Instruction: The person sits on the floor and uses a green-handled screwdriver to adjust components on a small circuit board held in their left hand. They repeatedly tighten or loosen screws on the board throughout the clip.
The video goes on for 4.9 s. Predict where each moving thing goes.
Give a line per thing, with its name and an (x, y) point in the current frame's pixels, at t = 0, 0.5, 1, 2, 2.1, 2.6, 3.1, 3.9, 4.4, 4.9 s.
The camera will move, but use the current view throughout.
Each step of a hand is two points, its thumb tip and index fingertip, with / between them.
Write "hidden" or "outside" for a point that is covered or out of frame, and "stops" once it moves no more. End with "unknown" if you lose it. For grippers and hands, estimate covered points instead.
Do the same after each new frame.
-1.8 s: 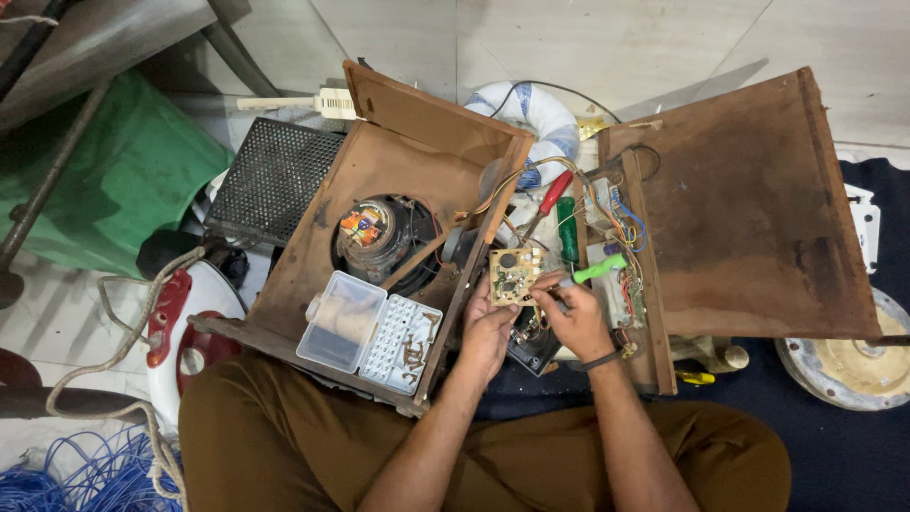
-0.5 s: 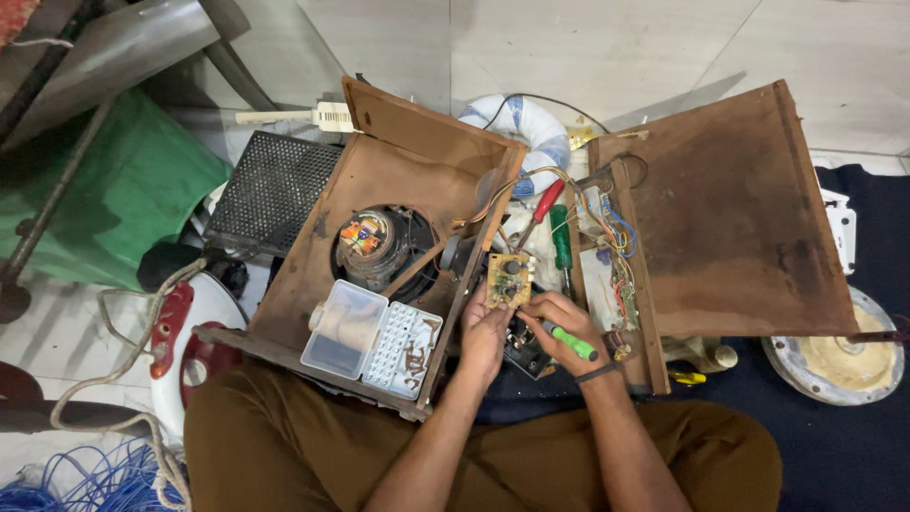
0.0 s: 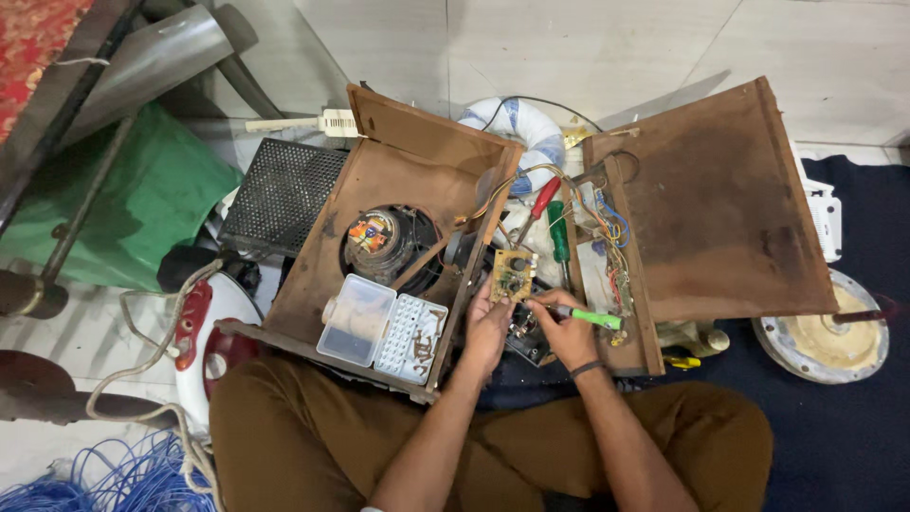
light green-handled screwdriver: (577, 314) (558, 337) (559, 337) (561, 319) (560, 318) (555, 296) (553, 303) (583, 247) (567, 242) (559, 252)
left hand: (509, 297)/(503, 268) (507, 302)/(503, 271) (505, 304)/(502, 275) (498, 301)/(495, 273) (498, 306)/(494, 273) (495, 304)/(491, 276) (487, 289)/(491, 272) (503, 289)/(488, 260) (502, 297)/(490, 263) (515, 302)/(507, 262)
right hand: (531, 306)/(536, 305) (523, 317)/(529, 311) (522, 317)/(527, 308) (514, 307)/(521, 311) (513, 306)/(520, 311) (516, 301)/(521, 307) (518, 298)/(525, 301) (549, 270)/(540, 284) (555, 263)/(544, 254) (544, 267)/(536, 268)

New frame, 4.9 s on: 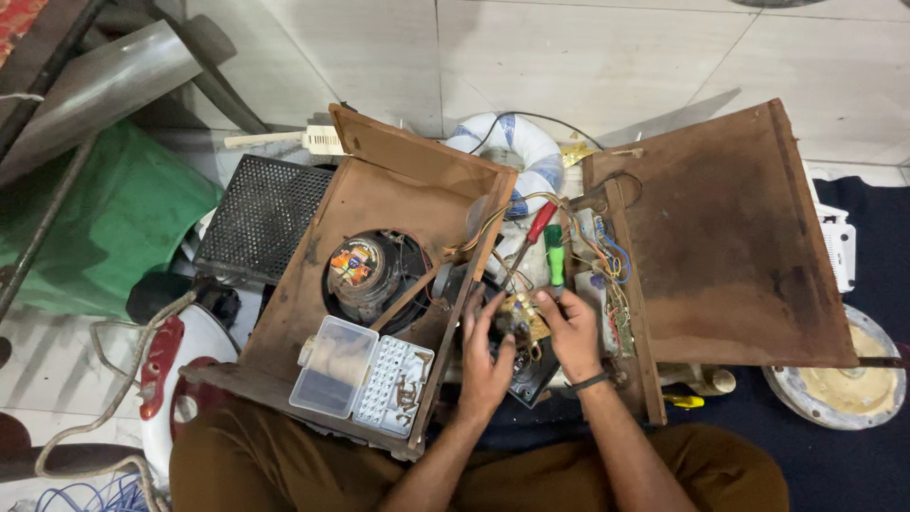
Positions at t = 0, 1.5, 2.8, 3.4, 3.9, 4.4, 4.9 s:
light green-handled screwdriver: (556, 279) (510, 300) (535, 290) (542, 284) (538, 287) (518, 305) (521, 306)
left hand: (507, 338)/(499, 295) (506, 326)/(497, 299) (508, 327)/(507, 299) (513, 325)/(506, 294) (513, 319)/(502, 291) (510, 320)/(508, 304) (525, 328)/(502, 296)
right hand: (540, 296)/(531, 296) (510, 315)/(516, 308) (524, 313)/(520, 315) (530, 305)/(523, 310) (523, 309)/(523, 305) (528, 310)/(524, 292) (534, 310)/(531, 294)

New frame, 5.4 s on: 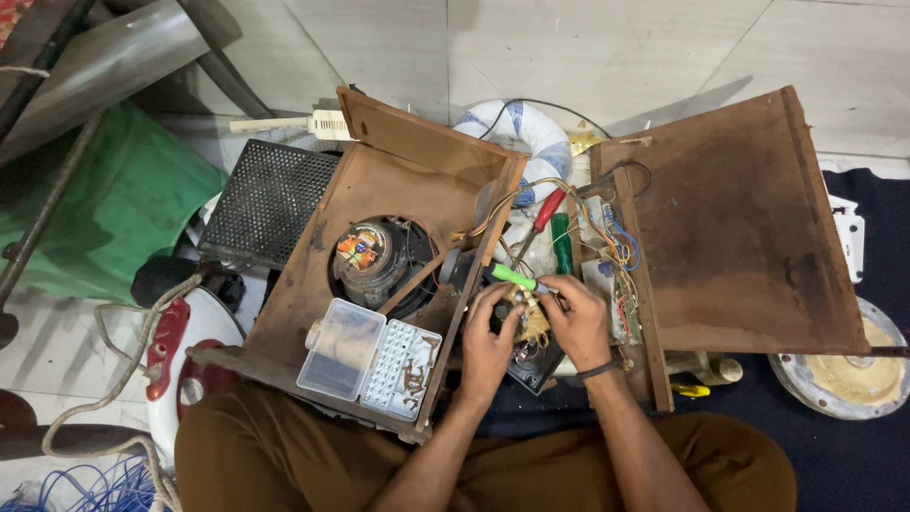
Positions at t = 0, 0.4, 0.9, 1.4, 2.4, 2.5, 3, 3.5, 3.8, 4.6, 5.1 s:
light green-handled screwdriver: (530, 284) (531, 286) (522, 291) (523, 289) (591, 287) (588, 287) (578, 297) (587, 290) (581, 293) (567, 305) (546, 333)
left hand: (519, 309)/(507, 285) (517, 306)/(505, 286) (517, 307)/(510, 292) (523, 309)/(515, 291) (523, 311)/(503, 284) (524, 312)/(504, 286) (524, 312)/(499, 279) (525, 313)/(504, 282) (524, 313)/(502, 281) (522, 313)/(493, 278) (518, 314)/(486, 276)
right hand: (543, 293)/(543, 278) (543, 295)/(540, 277) (538, 301)/(534, 283) (534, 298)/(534, 282) (549, 286)/(535, 293) (547, 285)/(533, 292) (536, 293)/(531, 291) (540, 291)/(537, 291) (536, 292)/(531, 289) (529, 299)/(527, 292) (519, 312)/(518, 299)

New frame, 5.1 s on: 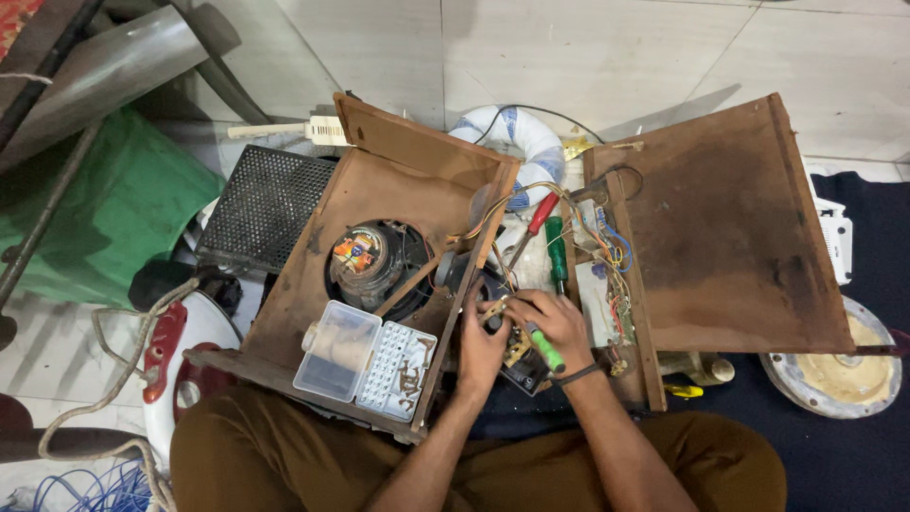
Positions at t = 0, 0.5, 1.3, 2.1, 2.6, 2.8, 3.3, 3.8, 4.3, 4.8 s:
light green-handled screwdriver: (537, 336) (555, 329) (584, 276) (576, 279) (573, 277) (574, 277) (573, 276) (573, 278) (567, 278) (541, 254)
left hand: (510, 318)/(478, 281) (513, 315)/(479, 282) (510, 313)/(500, 298) stops
right hand: (511, 315)/(509, 303) (529, 298)/(529, 286) (542, 285)/(539, 293) (531, 290)/(532, 297) (529, 294)/(530, 303) (531, 291)/(533, 300) (535, 287)/(532, 297) (530, 288)/(525, 293) (529, 288)/(527, 300) (519, 280)/(522, 293)

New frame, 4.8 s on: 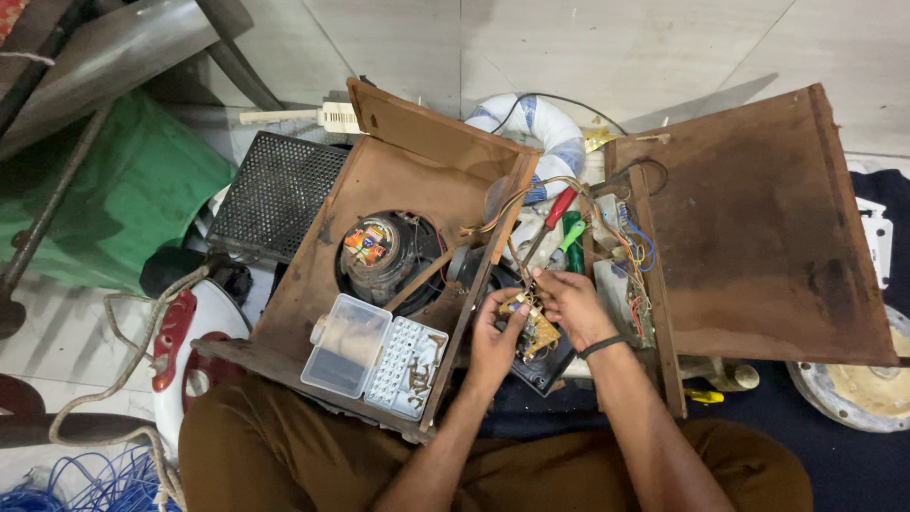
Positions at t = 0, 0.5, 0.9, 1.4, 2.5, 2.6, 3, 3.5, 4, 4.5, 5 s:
light green-handled screwdriver: (562, 247) (564, 251) (553, 247) (586, 271) (567, 307) (567, 306) (565, 305) (564, 304) (574, 297) (568, 301) (582, 293)
right hand: (537, 274)/(540, 287) (537, 277)/(577, 246) (538, 283)/(535, 263) (552, 291)/(545, 279) (539, 302)/(541, 296) (540, 302)/(540, 296) (538, 300)/(539, 296) (534, 299)/(537, 296) (535, 295)/(539, 292) (536, 294)/(540, 301) (535, 288)/(543, 293)

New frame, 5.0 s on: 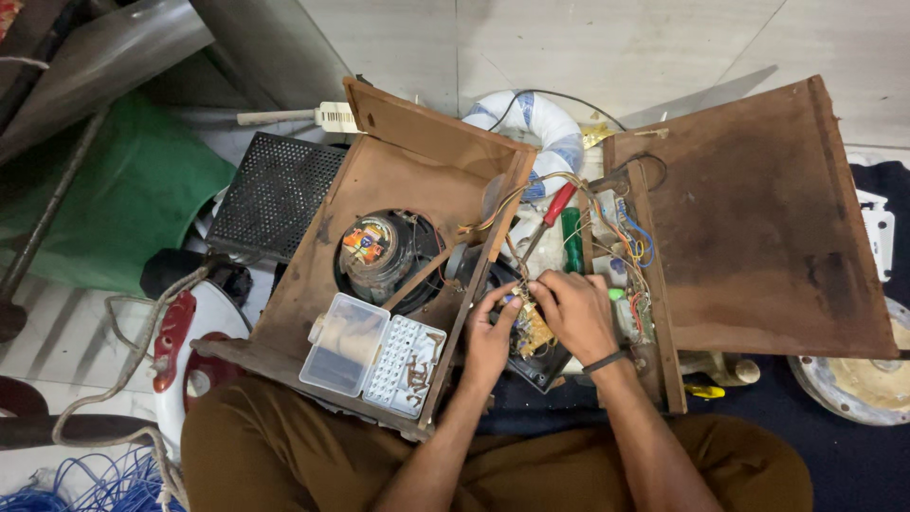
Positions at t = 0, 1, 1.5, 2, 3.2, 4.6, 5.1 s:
light green-handled screwdriver: (580, 292) hidden hidden (561, 294) (565, 303) stops
right hand: (533, 287)/(542, 291) (538, 278)/(542, 297) (589, 257)/(590, 297) (529, 289)/(537, 285) (536, 294)/(539, 280) (533, 288)/(528, 275) (536, 290)/(537, 278)

